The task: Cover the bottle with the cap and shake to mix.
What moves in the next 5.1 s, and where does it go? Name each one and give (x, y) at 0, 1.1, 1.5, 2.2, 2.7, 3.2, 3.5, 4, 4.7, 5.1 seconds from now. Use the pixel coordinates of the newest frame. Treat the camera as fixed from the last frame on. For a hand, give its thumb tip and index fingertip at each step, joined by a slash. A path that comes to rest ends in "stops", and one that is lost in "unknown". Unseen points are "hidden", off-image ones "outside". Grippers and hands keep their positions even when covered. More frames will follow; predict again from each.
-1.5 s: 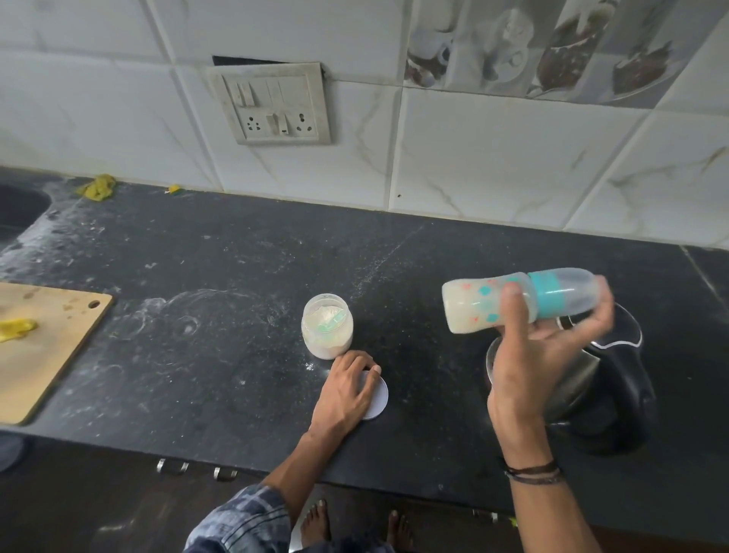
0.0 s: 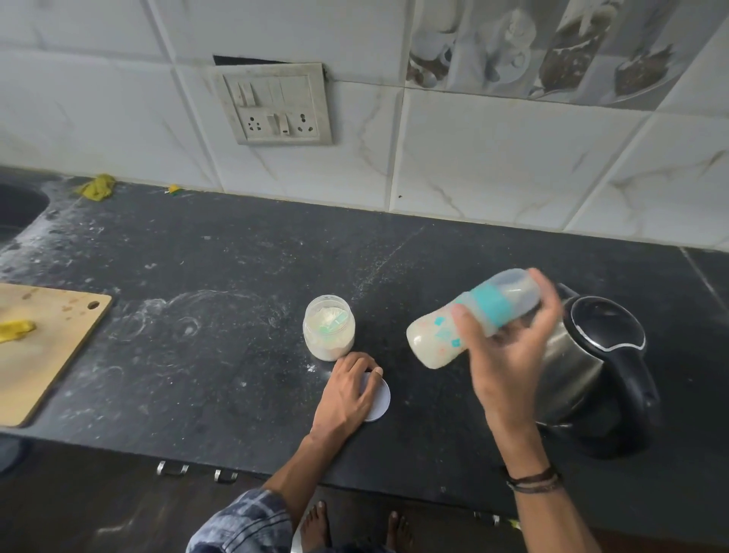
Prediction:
baby bottle with teal collar: (474, 318) (535, 301) (531, 301) (513, 297) (509, 309) (508, 306) (564, 300) (505, 312) (504, 322) (534, 318)
right hand: (461, 303)/(529, 271) (520, 291)/(600, 288) (515, 288)/(598, 284) (499, 284)/(582, 267) (500, 297)/(580, 276) (491, 290)/(570, 273) (541, 293)/(632, 293) (496, 298)/(579, 281) (499, 303)/(572, 295) (526, 305)/(603, 303)

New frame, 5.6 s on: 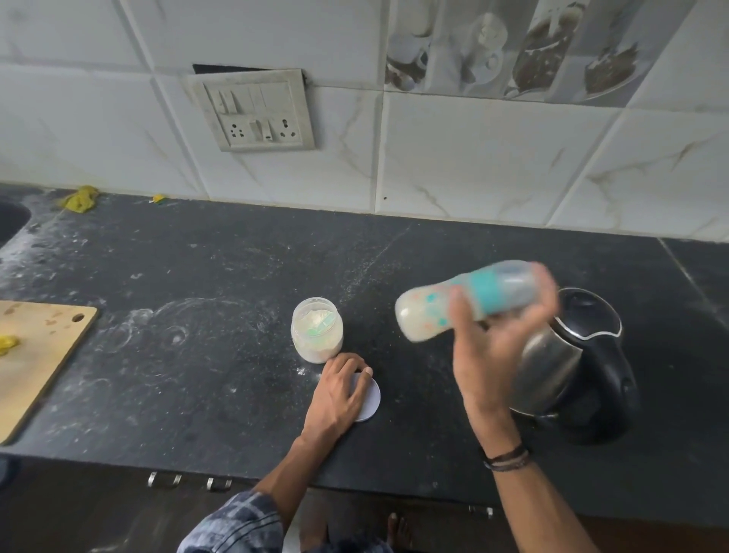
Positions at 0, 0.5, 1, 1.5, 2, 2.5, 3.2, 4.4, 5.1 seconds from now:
baby bottle with teal collar: (467, 300) (504, 297) (434, 316) (478, 299) (441, 312) (478, 305) (470, 308) (488, 297) (490, 303)
right hand: (459, 290)/(532, 269) (491, 287)/(569, 279) (424, 301)/(486, 263) (459, 290)/(532, 271) (433, 297)/(495, 265) (464, 299)/(536, 281) (456, 299)/(524, 277) (465, 290)/(550, 276) (461, 298)/(549, 276)

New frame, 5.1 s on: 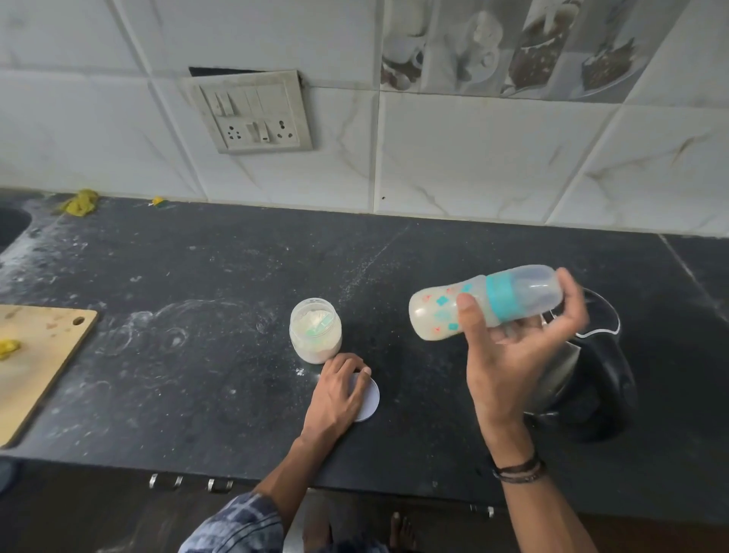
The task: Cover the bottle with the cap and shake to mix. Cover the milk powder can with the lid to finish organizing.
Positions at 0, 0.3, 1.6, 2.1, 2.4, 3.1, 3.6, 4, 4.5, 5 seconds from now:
baby bottle with teal collar: (485, 302) (485, 306) (401, 344) (401, 346) (401, 346) (400, 345) (394, 343) stops
round pale lavender lid: (364, 398) (364, 398) (364, 398) (364, 398) (362, 397) (355, 398) (355, 398) (354, 396) (349, 359) (335, 325)
left hand: (364, 369)/(366, 372) (364, 369)/(366, 373) (363, 369)/(365, 373) (363, 370)/(365, 372) (358, 369)/(363, 372) (328, 379)/(335, 382) (320, 366)/(276, 331) (331, 355)/(275, 304) (327, 354)/(292, 301) (326, 354)/(292, 305)
right hand: (456, 298)/(544, 274) (462, 298)/(543, 278) (382, 356)/(411, 315) (404, 368)/(438, 346) (376, 414)/(394, 383) (391, 363)/(419, 351) (360, 406)/(385, 376) (341, 421)/(360, 362) (339, 380)/(357, 323) (321, 347)/(337, 291)

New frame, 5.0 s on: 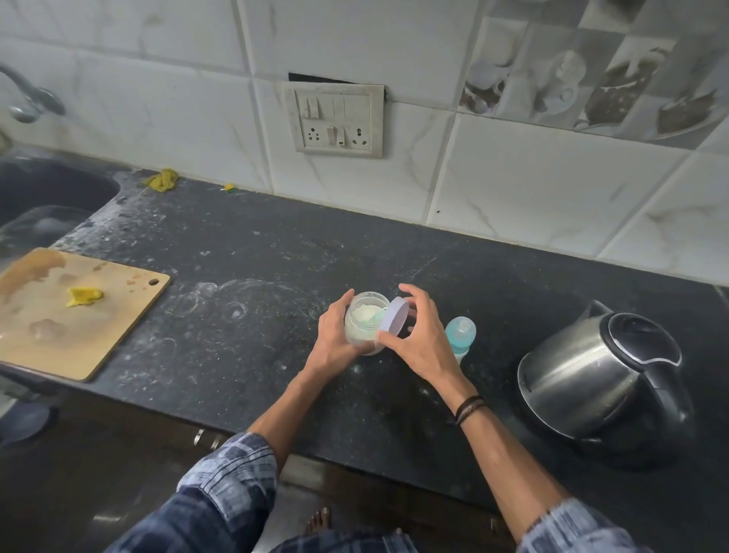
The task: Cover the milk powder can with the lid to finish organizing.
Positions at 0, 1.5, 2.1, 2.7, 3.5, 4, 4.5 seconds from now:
round pale lavender lid: (394, 318) (365, 304) stops
right hand: (379, 337)/(400, 287) (345, 321)/(372, 278) (367, 322)/(372, 276) (362, 323)/(364, 281) (357, 315)/(369, 277) (367, 324)/(361, 280) (363, 325)/(370, 281)

